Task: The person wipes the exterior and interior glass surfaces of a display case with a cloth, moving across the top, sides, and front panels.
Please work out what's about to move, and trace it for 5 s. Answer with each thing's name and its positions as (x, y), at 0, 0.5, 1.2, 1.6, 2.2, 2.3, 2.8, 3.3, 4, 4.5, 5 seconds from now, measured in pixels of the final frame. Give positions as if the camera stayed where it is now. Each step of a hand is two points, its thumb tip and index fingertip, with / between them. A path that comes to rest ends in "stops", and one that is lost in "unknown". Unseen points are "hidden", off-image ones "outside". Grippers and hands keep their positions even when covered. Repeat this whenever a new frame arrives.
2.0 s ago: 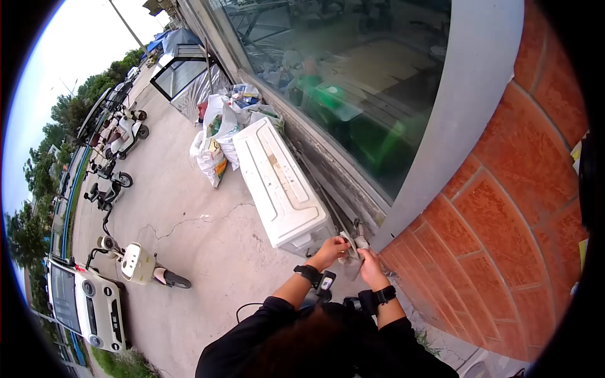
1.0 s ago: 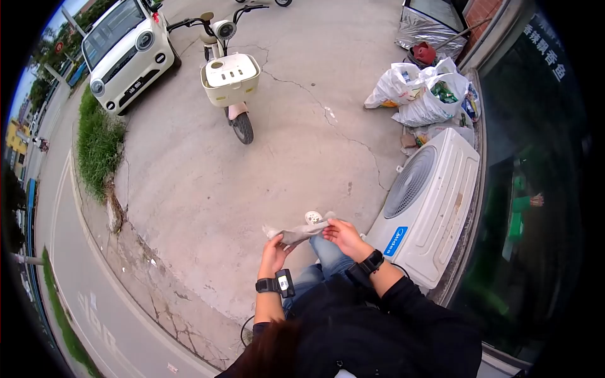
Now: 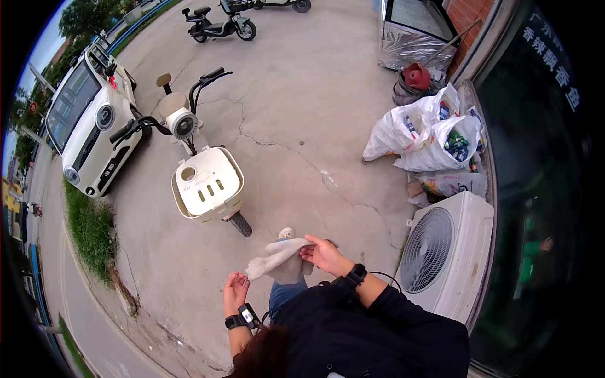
beige-gray cleaning cloth: (281, 262) (329, 127) (354, 57) (357, 27) (385, 13) (388, 8) outside outside outside outside outside
left hand: (235, 274)/(237, 273) (319, 130)/(326, 145) (340, 54)/(346, 58) (347, 24)/(351, 27) (374, 8)/(378, 11) (377, 5)/(381, 7) outside outside outside outside outside
right hand: (309, 237)/(303, 242) (347, 133)/(343, 134) (369, 53)/(362, 61) (367, 23)/(362, 29) (396, 13)/(393, 15) (398, 8)/(396, 9) (405, 1)/(403, 2) outside outside (436, 1)/(436, 2) (421, 1)/(421, 1)

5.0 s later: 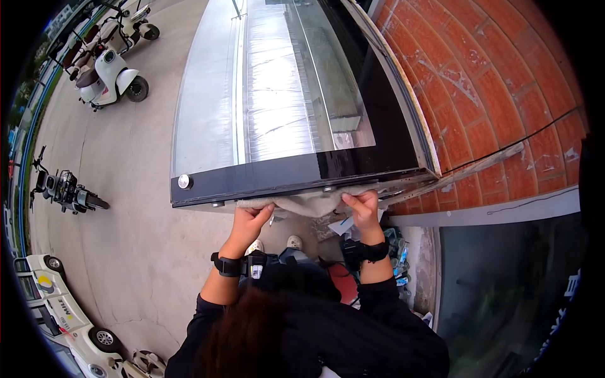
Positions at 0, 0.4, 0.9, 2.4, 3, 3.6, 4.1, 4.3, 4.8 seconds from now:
beige-gray cleaning cloth: (307, 203) (338, 195) (223, 214) (234, 213) (227, 213) (221, 217) (252, 210) (290, 203) (318, 201)
left hand: (272, 206)/(276, 202) (302, 206)/(306, 201) (204, 225)/(215, 220) (221, 223)/(227, 220) (213, 218)/(219, 213) (193, 222)/(204, 212) (226, 220)/(235, 209) (250, 215)/(260, 202) (279, 209)/(285, 203)
right hand: (346, 196)/(342, 192) (391, 186)/(389, 181) (250, 211)/(248, 211) (247, 217)/(245, 217) (242, 214)/(239, 215) (250, 213)/(246, 209) (274, 209)/(271, 209) (331, 198)/(325, 197) (360, 194)/(354, 194)

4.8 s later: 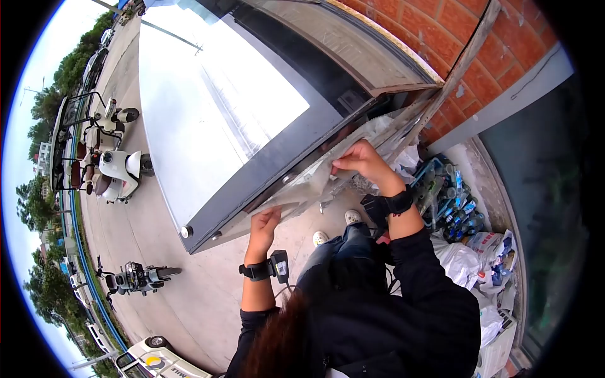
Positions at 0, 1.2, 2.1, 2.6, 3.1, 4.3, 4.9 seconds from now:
beige-gray cleaning cloth: (304, 189) (382, 126) (315, 169) (381, 124) (417, 105) (293, 194) (379, 136)
left hand: (278, 213)/(283, 204) (353, 167)/(357, 138) (301, 207)/(294, 211) (363, 167)/(352, 172) (397, 134)/(395, 129) (271, 221)/(269, 219) (361, 163)/(359, 161)
right hand: (336, 163)/(331, 165) (384, 119)/(401, 105) (311, 182)/(327, 156) (373, 127)/(399, 104) (423, 96)/(440, 89) (302, 192)/(318, 182) (397, 113)/(403, 117)

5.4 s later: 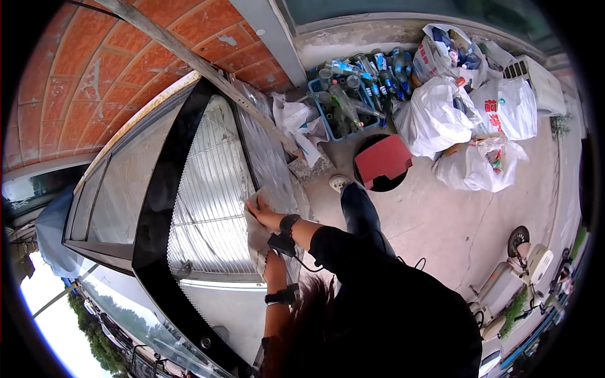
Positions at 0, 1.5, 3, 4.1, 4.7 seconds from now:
beige-gray cleaning cloth: (258, 232) (245, 257) (262, 343) (236, 314) (218, 291)
left hand: (276, 256)/(272, 250) (264, 285)/(256, 272) (284, 357)/(275, 352) (264, 321)/(260, 322) (255, 302)/(250, 302)
right hand: (246, 204)/(260, 195) (235, 229)/(235, 209) (258, 337)/(254, 320) (237, 332)/(224, 309) (214, 307)/(200, 279)

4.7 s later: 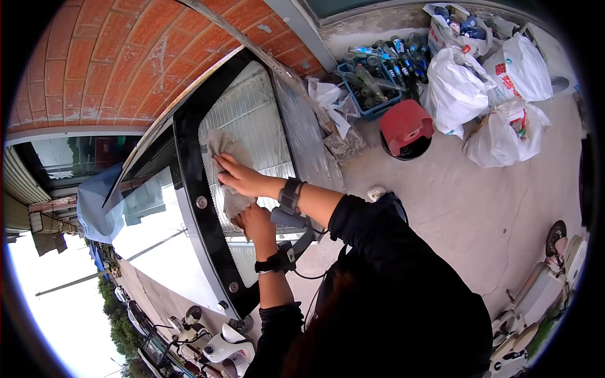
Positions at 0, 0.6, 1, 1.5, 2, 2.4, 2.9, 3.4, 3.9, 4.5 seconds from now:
beige-gray cleaning cloth: (231, 180) (293, 206) (292, 174) (304, 209) (292, 159) (296, 167) (298, 180) (281, 115) (291, 151) (309, 232)
left hand: (264, 210)/(260, 209) (314, 222)/(306, 216) (305, 206)/(302, 202) (318, 241)/(312, 232) (312, 192)/(303, 186) (311, 196)/(302, 194) (314, 211)/(308, 207) (299, 139)/(290, 130) (302, 174)/(299, 169) (320, 251)/(316, 239)
right hand: (222, 179)/(219, 159) (288, 187)/(292, 189) (281, 147)/(288, 148) (294, 188)/(302, 187) (276, 142)/(284, 138) (280, 149)/(289, 145) (284, 165)/(292, 161) (265, 97)/(272, 97) (280, 141)/(285, 140) (301, 230)/(304, 223)

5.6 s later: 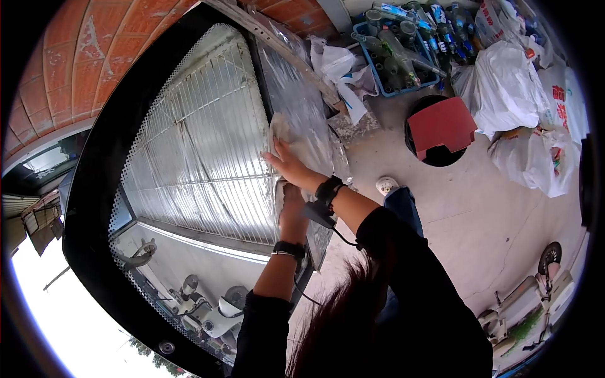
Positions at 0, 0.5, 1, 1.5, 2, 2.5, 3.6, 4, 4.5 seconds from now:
beige-gray cleaning cloth: (283, 163) (311, 258) (306, 256) (310, 278) (308, 264) (311, 250) (292, 179) (282, 146) (291, 160)
left hand: (311, 202)/(298, 183) (319, 276)/(313, 265) (315, 273)/(313, 264) (315, 303)/(312, 295) (323, 292)/(318, 282) (311, 268)/(310, 259) (300, 224)/(297, 199) (287, 185)/(277, 161) (288, 167)/(286, 148)
right hand: (266, 156)/(274, 138) (300, 266)/(301, 249) (295, 254)/(296, 236) (301, 277)/(298, 263) (303, 246)/(297, 238) (308, 255)/(305, 248) (272, 189)/(279, 175) (276, 160)/(271, 146) (294, 195)/(299, 196)

